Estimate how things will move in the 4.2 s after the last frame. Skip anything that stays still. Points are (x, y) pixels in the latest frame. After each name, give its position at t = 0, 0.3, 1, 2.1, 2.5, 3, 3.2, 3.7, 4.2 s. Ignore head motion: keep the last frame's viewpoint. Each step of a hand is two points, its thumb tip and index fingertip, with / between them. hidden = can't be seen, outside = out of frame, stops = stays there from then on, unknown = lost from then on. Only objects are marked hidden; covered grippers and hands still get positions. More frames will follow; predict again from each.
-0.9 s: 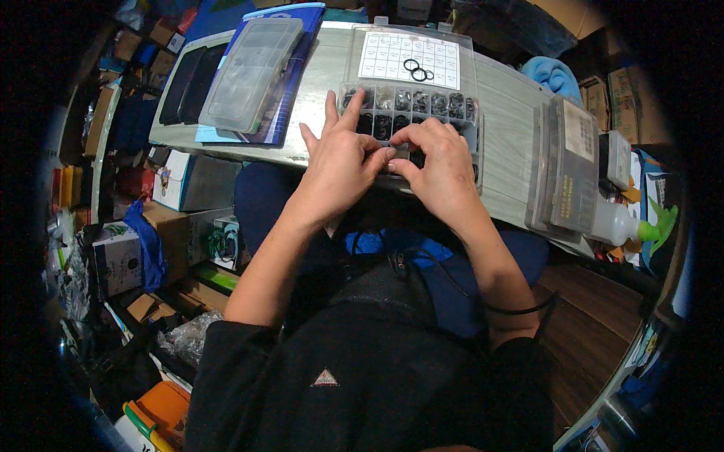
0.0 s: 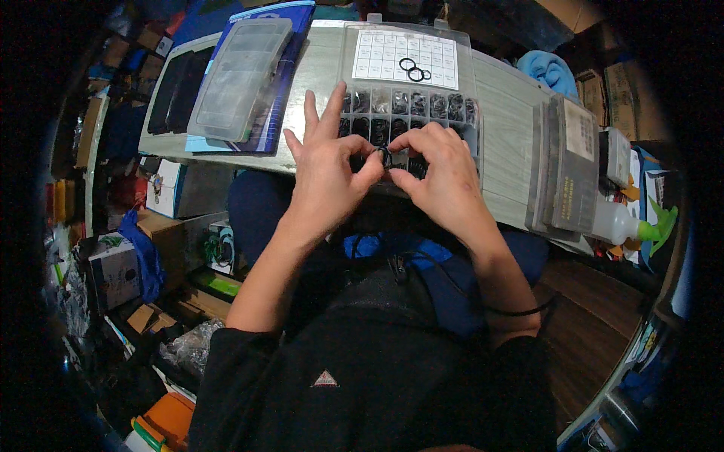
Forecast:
bunch of black rubber O-rings: (384, 157) (365, 103) (427, 113) (495, 111) (546, 119) (535, 119) (507, 120) hidden hidden
left hand: (375, 162)/(365, 157) (355, 100)/(359, 105) (407, 108)/(411, 95) (366, 172)/(370, 159) (363, 168)/(372, 157) (361, 169)/(376, 156) (363, 168)/(372, 158) (366, 164)/(361, 161) (373, 166)/(366, 161)
right hand: (397, 173)/(400, 149) (401, 169)/(404, 150) (473, 83)/(422, 76) (523, 100)/(495, 83) (577, 119)/(555, 91) (570, 117)/(548, 91) (539, 112)/(512, 93) (390, 177)/(393, 175) (393, 176)/(394, 176)

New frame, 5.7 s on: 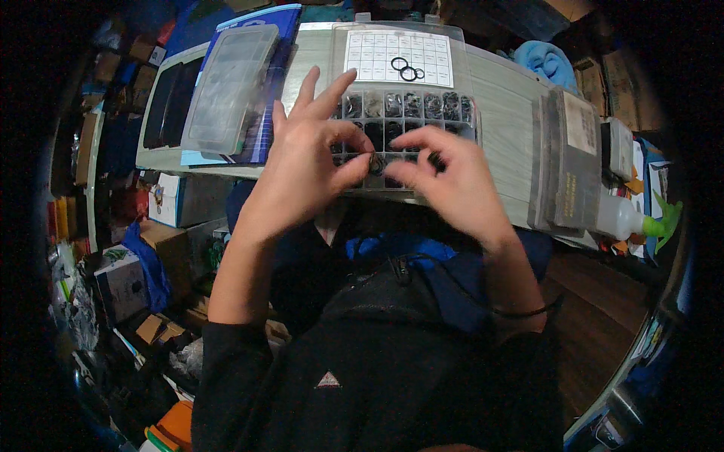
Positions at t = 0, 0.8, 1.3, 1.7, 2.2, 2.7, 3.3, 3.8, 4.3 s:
bunch of black rubber O-rings: hidden (421, 143) (424, 134) (455, 128) (515, 149) (507, 160) hidden hidden hidden
left hand: (355, 161)/(358, 151) (404, 137)/(409, 124) (381, 144)/(381, 134) (364, 167)/(359, 162) (364, 164)/(361, 161) (363, 167)/(362, 162) (369, 168)/(361, 162) (375, 167)/(364, 162) (365, 171)/(364, 164)
right hand: (397, 163)/(398, 145) (443, 106)/(420, 105) (448, 108)/(422, 104) (476, 102)/(448, 95) (531, 108)/(522, 113) (500, 123)/(480, 132) (387, 192)/(386, 184) (391, 192)/(389, 185) (387, 186)/(385, 177)

